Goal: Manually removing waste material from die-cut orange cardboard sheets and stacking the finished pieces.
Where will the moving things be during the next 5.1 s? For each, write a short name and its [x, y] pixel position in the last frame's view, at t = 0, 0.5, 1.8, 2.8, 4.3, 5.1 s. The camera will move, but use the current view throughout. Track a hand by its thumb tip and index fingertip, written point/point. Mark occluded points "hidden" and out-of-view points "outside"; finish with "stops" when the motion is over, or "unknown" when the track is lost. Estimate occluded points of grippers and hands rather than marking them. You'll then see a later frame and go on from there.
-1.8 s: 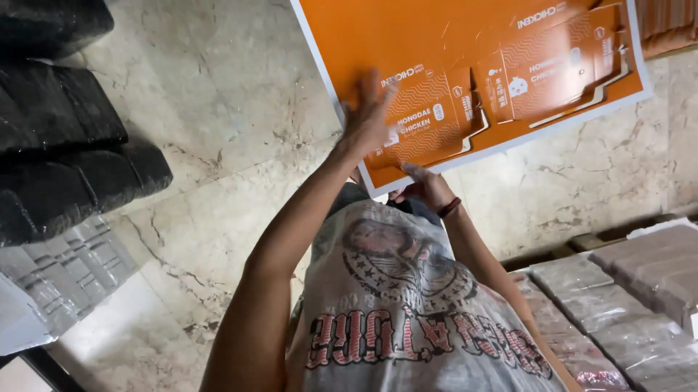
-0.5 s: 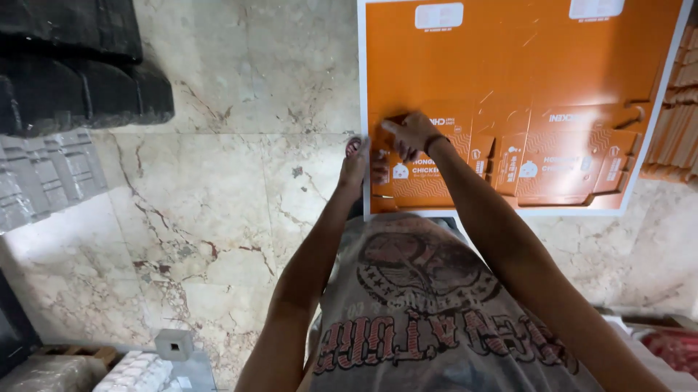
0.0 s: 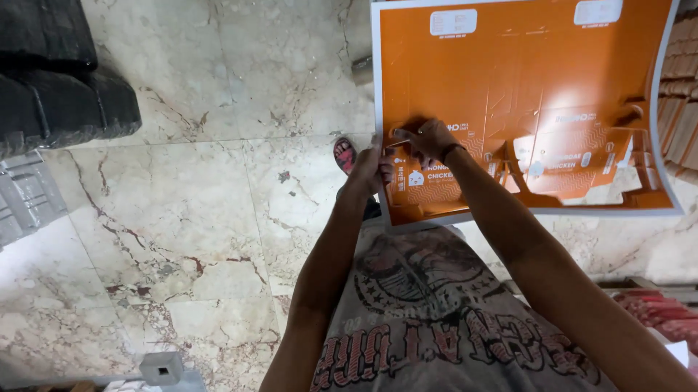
batch of orange die-cut cardboard sheets: [515, 109] [516, 97] [501, 125] [507, 108] [501, 110] [515, 111]
left hand: [375, 132]/[394, 154] [384, 121]/[402, 166] [407, 211]/[404, 203] [476, 139]/[478, 94] [490, 143]/[471, 135] [516, 124]/[507, 146]
right hand: [391, 138]/[412, 148] [406, 134]/[408, 147] [487, 167]/[497, 177] [508, 144]/[497, 165] [504, 140]/[493, 156] [529, 127]/[533, 152]

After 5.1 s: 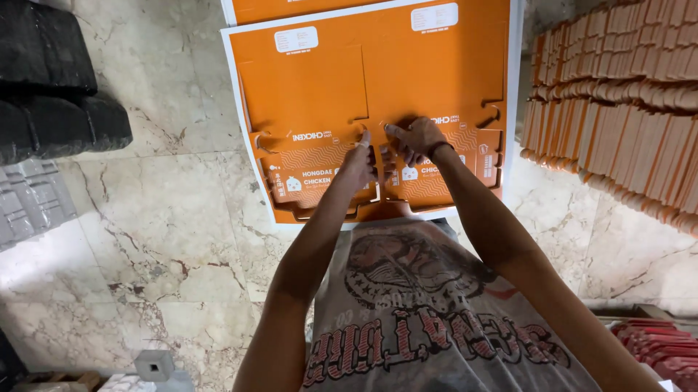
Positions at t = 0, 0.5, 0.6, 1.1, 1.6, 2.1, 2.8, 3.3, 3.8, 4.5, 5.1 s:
batch of orange die-cut cardboard sheets: [373, 118] [371, 120] [368, 117] [366, 107] [373, 115] [370, 125] [404, 199] [481, 189] [364, 144] [368, 112] [358, 96]
left hand: [373, 129]/[381, 151] [369, 132]/[389, 152] [370, 128]/[390, 150] [356, 117]/[382, 145] [357, 151]/[354, 147] [387, 38]/[378, 6] [427, 119]/[420, 110] [221, 148]/[205, 140] [303, 214]/[312, 208] [272, 207]/[254, 194] [402, 163]/[398, 137]
right hand: [380, 132]/[398, 157] [381, 134]/[401, 148] [380, 139]/[397, 151] [383, 123]/[390, 147] [426, 189]/[421, 208] [388, 195]/[379, 191] [423, 272]/[431, 259] unknown

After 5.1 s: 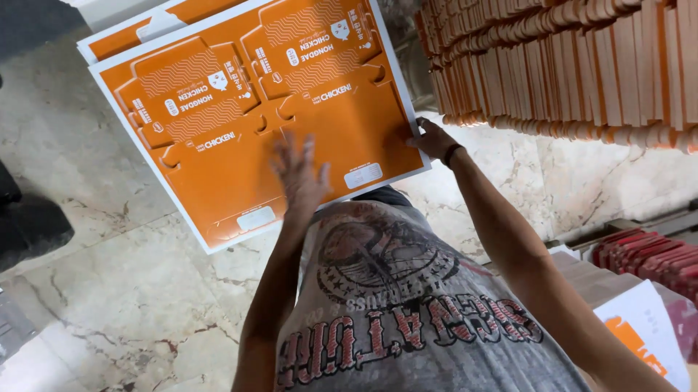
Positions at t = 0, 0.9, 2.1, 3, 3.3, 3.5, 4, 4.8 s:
batch of orange die-cut cardboard sheets: [267, 114] [263, 115] [279, 101] [266, 115] [271, 120] [268, 116] [272, 102] [289, 113]
left hand: [324, 162]/[309, 139] [390, 154]/[382, 106] [399, 154]/[388, 102] [322, 165]/[363, 170] [325, 165]/[360, 166] [316, 169]/[356, 155] [333, 177]/[354, 142] [389, 195]/[395, 160]
right hand: [404, 140]/[413, 123] [408, 153]/[417, 141] [397, 193]/[417, 194] [345, 179]/[347, 190] [344, 178]/[343, 188] [338, 190]/[332, 200] [306, 205]/[304, 200] [413, 160]/[413, 164]

